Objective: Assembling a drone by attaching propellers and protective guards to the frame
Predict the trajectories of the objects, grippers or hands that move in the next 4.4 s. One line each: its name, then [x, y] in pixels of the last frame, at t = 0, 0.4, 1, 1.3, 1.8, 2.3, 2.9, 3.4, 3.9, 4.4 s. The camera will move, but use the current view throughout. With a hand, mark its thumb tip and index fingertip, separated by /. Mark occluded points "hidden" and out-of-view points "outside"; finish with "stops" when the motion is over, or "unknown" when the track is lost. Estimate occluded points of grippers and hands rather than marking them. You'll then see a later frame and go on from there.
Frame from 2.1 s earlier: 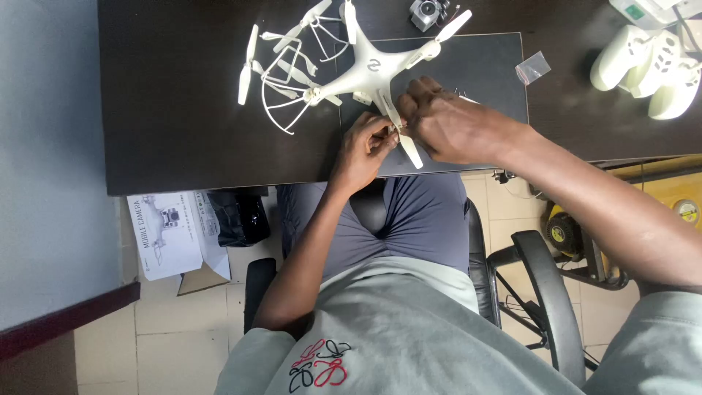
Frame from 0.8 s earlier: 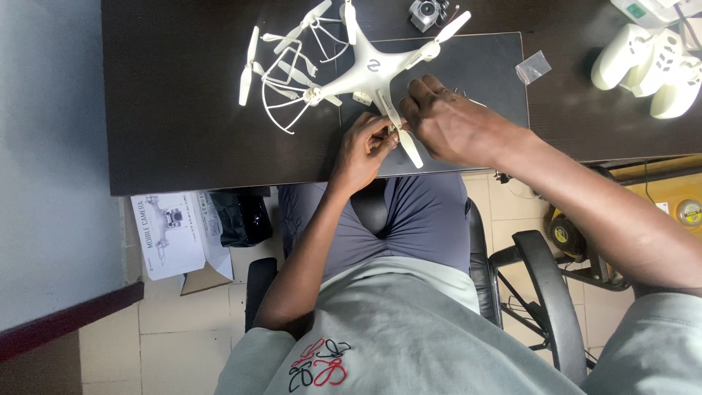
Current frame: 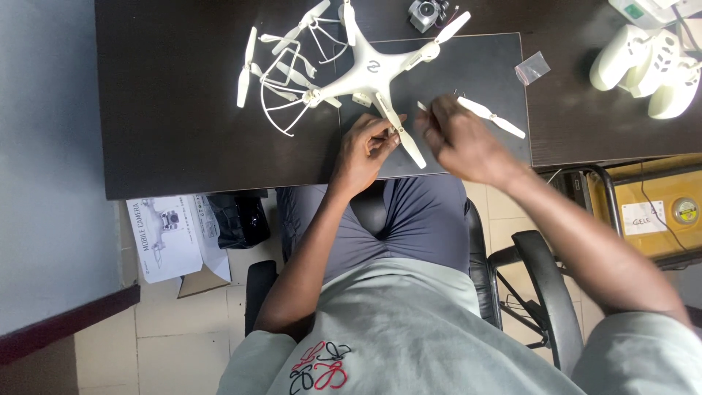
small black screwdriver: [427, 112] [425, 135] [423, 141] [424, 138] [421, 134] [410, 133] stops
right hand: [422, 124]/[427, 132] [410, 147]/[408, 153] [401, 143]/[402, 152] [406, 141]/[402, 145] [410, 146]/[405, 150] [397, 133]/[407, 126] [395, 131]/[401, 124] [402, 138]/[411, 134] stops

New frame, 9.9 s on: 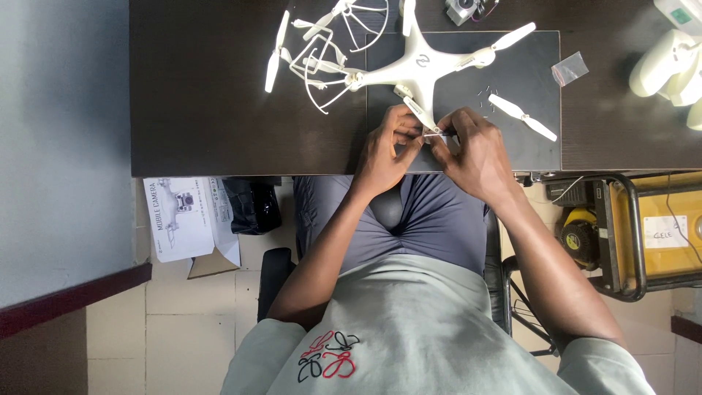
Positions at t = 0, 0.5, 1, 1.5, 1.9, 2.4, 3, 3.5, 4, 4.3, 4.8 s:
small black screwdriver: [443, 134] [441, 136] [448, 131] [498, 129] [465, 129] [447, 126] [449, 118] [450, 118] [473, 112] [456, 121] [436, 122]
left hand: [420, 139]/[415, 110] [415, 136]/[414, 104] [407, 131]/[411, 101] [408, 131]/[413, 103] [434, 150]/[426, 104] [431, 145]/[421, 101] [428, 142]/[425, 111] [424, 142]/[422, 110] stops
right hand: [435, 137]/[443, 131] [431, 140]/[438, 133] [434, 134]/[443, 127] [486, 128]/[478, 135] [446, 150]/[450, 120] [429, 140]/[434, 122] [430, 140]/[426, 119] [432, 139]/[430, 119] [463, 125]/[456, 109] [449, 145]/[442, 123] [418, 134]/[426, 122]

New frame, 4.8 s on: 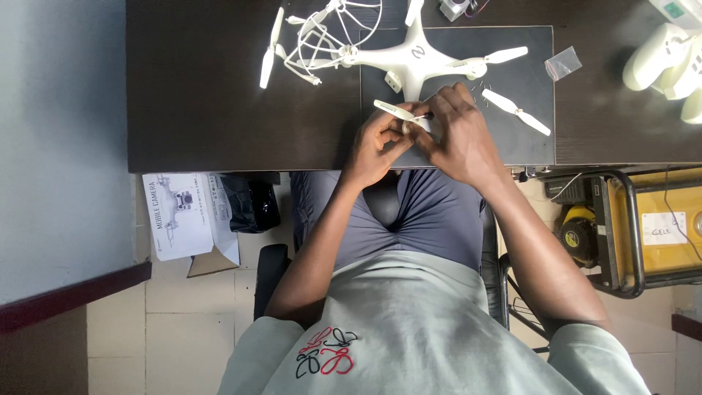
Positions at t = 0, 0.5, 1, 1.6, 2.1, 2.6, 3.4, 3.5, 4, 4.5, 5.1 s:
small black screwdriver: [429, 115] [426, 115] [422, 115] [434, 119] [438, 120] [435, 119] [435, 122] [436, 123] [438, 121] [444, 125] [474, 107]
right hand: [411, 128]/[420, 116] [412, 128]/[416, 118] [412, 128]/[417, 119] [425, 135]/[429, 122] [425, 136]/[432, 122] [420, 136]/[427, 122] [420, 135]/[426, 124] [421, 136]/[427, 124] [423, 136]/[429, 123] [435, 130]/[438, 128] [460, 112]/[463, 105]

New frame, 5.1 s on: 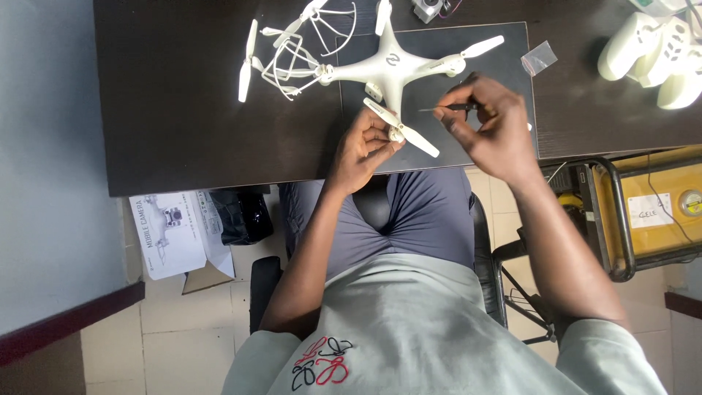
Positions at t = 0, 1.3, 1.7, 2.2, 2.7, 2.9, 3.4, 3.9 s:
small black screwdriver: [454, 108] [417, 112] [416, 118] hidden hidden hidden hidden hidden
left hand: [399, 144]/[393, 113] [403, 140]/[399, 121] [398, 140]/[397, 124] [399, 143]/[398, 128] [395, 141]/[399, 120] stops
right hand: [440, 113]/[443, 106] [408, 115]/[412, 108] [397, 121]/[417, 118] [413, 127]/[425, 128] [423, 135]/[442, 140] [403, 130]/[420, 126] [401, 123]/[416, 113] [397, 121]/[417, 125]

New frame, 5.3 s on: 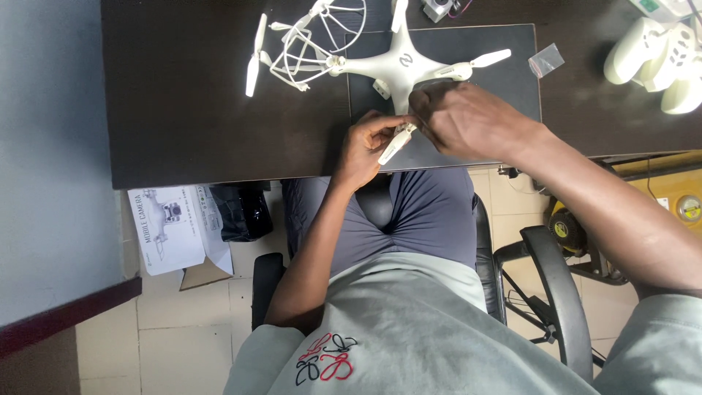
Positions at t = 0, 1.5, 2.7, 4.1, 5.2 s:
small black screwdriver: hidden [538, 65] [485, 91] [457, 111] hidden
left hand: [410, 138]/[409, 117] [405, 142]/[405, 114] [397, 166]/[395, 148] [433, 132]/[430, 116] [434, 132]/[432, 115]
right hand: [422, 123]/[438, 130] [533, 54]/[537, 67] [479, 97]/[477, 88] [455, 118]/[453, 108] [445, 118]/[450, 120]

